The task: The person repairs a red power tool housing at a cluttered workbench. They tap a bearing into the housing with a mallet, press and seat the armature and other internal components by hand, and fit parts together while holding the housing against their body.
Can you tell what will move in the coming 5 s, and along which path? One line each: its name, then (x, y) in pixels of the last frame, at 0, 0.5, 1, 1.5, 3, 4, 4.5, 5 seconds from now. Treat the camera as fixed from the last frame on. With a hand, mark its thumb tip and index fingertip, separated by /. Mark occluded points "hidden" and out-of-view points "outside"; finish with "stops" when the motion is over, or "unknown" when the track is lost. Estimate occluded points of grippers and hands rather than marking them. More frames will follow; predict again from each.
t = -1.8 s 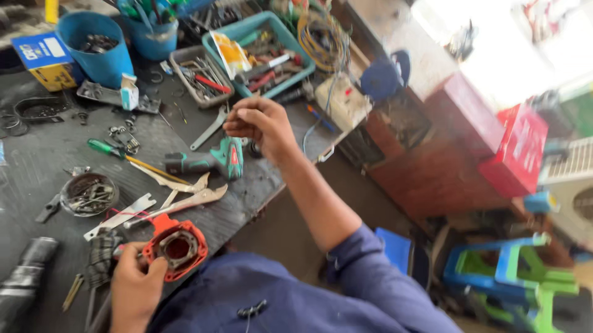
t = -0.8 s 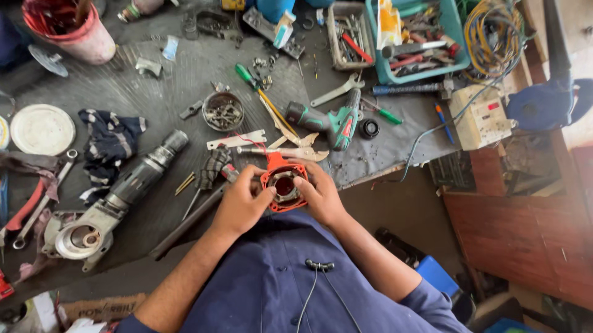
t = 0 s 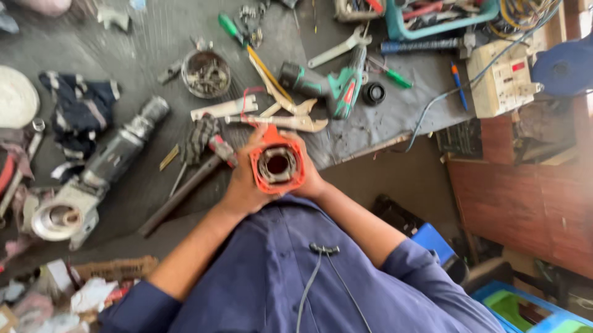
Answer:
red power tool housing: (277, 164) (290, 187) (278, 167) (280, 182) (269, 162) (264, 165) (255, 160) (246, 149)
left hand: (297, 189)/(262, 139) (306, 189)/(274, 145) (292, 191)/(255, 130) (252, 146)/(255, 138) unknown
right hand: (258, 182)/(276, 123) (263, 186)/(274, 129) (261, 181)/(272, 135) (280, 170)/(267, 136) (248, 186)/(279, 120) (256, 184)/(270, 134) (270, 175)/(273, 127) (288, 158)/(298, 123)

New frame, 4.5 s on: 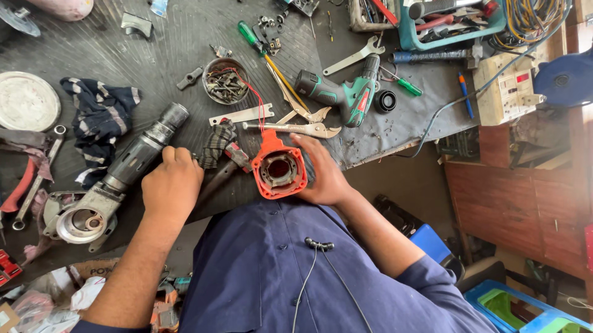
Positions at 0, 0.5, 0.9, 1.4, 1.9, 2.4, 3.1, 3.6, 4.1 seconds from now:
long brass screw: hidden hidden (189, 161) (229, 164) (283, 169) (297, 148) hidden hidden hidden
long brass screw: hidden hidden hidden hidden (281, 168) (261, 167) hidden hidden hidden
left hand: (195, 163)/(183, 165) (196, 172)/(185, 172) (191, 171)/(180, 172) (223, 171)/(213, 165) (283, 181)/(281, 168) (262, 174)/(259, 166) (252, 176)/(249, 152) (257, 180)/(245, 151) (276, 186)/(264, 158)
right hand: (292, 183)/(297, 137) (315, 169)/(327, 137) (288, 167)/(295, 148) (302, 168)/(310, 151) (293, 180)/(292, 165) (306, 158)/(296, 145) (297, 166)/(296, 159) (299, 167)/(299, 163) (315, 177)/(312, 168)

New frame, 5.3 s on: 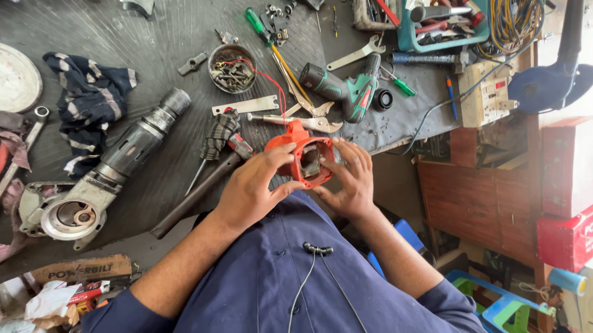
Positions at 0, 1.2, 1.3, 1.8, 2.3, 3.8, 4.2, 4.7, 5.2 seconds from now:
red power tool housing: (304, 159) (303, 151) (303, 151) (310, 165) (287, 168) (286, 182) (284, 180) (291, 184) (292, 171)
long screwdriver with cloth-wrapped handle: (220, 138) (228, 119) (219, 104) (290, 109) (227, 102) (321, 102) (336, 110) (312, 135) (299, 169)
left hand: (301, 186)/(289, 157) (241, 144)/(234, 102) (241, 131)/(229, 93) (355, 145)/(311, 98) (237, 91)/(157, 28) (391, 111)/(376, 88) (414, 128)/(387, 102) (379, 149)/(354, 110) (366, 201)/(354, 145)
right hand: (310, 188)/(324, 160) (295, 192)/(310, 119) (298, 188)/(313, 114) (324, 164)/(312, 128) (296, 157)/(296, 146) (284, 164)/(286, 158) (289, 158)/(288, 154) (283, 163)/(282, 157) (311, 158)/(280, 137)

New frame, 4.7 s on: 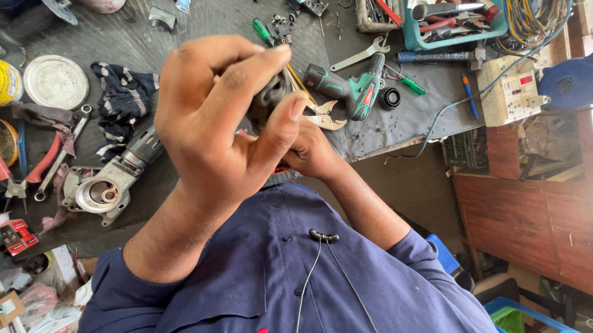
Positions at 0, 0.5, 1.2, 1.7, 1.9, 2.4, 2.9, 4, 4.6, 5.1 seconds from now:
red power tool housing: (282, 168) (278, 153) (278, 153) (282, 165) (284, 169) (288, 180) hidden (289, 159) (278, 143) (282, 144)
long screwdriver with cloth-wrapped handle: (269, 100) (252, 124) (273, 110) (289, 119) (322, 135) (315, 141) (301, 146) (281, 99) (224, 121) (220, 120)
left hand: (301, 93)/(274, 57) (265, 122)/(263, 79) (255, 93)/(265, 62) (300, 135)/(306, 119) (307, 129)/(315, 127) (296, 147)/(304, 158) (305, 166)/(317, 164) (278, 147)/(258, 76) (226, 145)/(216, 111) (233, 173)/(221, 153)
right hand: (272, 148)/(269, 140) (288, 136)/(268, 123) (278, 125)/(274, 122) (272, 144)/(273, 128) (271, 141)/(275, 126) (273, 145)/(275, 138) (275, 137)/(279, 135) (286, 173)/(293, 144) (279, 167)/(272, 152) (288, 165)/(284, 152)

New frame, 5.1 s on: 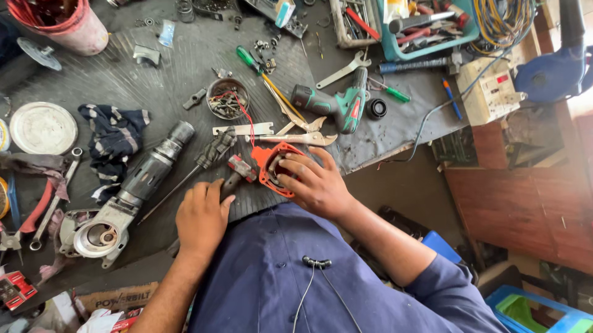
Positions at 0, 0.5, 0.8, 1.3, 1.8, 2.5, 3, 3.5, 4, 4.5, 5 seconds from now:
red power tool housing: (278, 168) (306, 143) (298, 133) (291, 142) (285, 135) (280, 167) (279, 188) (271, 173) (273, 161) (274, 162) (272, 148)
long screwdriver with cloth-wrapped handle: (214, 152) (214, 152) (214, 152) (214, 152) (214, 152) (214, 152) (219, 153) (202, 157) (258, 226) (300, 181) (316, 174)
small red-headed mallet: (233, 179) (214, 173) (250, 175) (254, 256) (260, 186) (218, 198) (241, 178) stops
left hand: (231, 201)/(217, 183) (223, 192)/(223, 187) (253, 195)/(241, 181) (261, 246)/(246, 220) (246, 216)/(241, 194) (222, 209)/(211, 193) (227, 179)/(206, 148) (207, 161)/(184, 118) (260, 206)/(215, 214) (285, 188)/(255, 192) (312, 214)/(295, 176)
right hand: (286, 189)/(281, 178) (333, 129)/(313, 116) (320, 121)/(294, 111) (320, 112)/(302, 108) (325, 113)/(306, 115) (278, 175)/(292, 162) (282, 222)/(283, 176) (260, 196)/(271, 138) (258, 178)/(273, 121) (264, 177)/(275, 127) (260, 178)/(267, 127)

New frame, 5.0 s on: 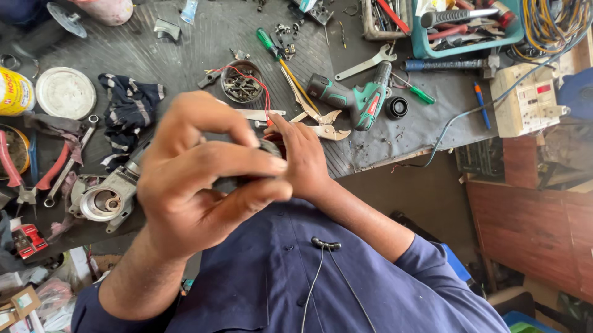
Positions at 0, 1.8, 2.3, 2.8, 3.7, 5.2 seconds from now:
long screwdriver with cloth-wrapped handle: (258, 159) (280, 224) hidden hidden hidden hidden
left hand: (285, 208)/(272, 164) (289, 197)/(297, 198) (282, 175)/(302, 163) (273, 172)/(293, 166) (267, 156)/(281, 154) (302, 182)/(301, 189)
right hand: (258, 165)/(270, 113) (291, 145)/(279, 133) (265, 164)/(266, 151) (266, 157)/(267, 141) (259, 168)/(265, 143) (261, 161)/(257, 143)

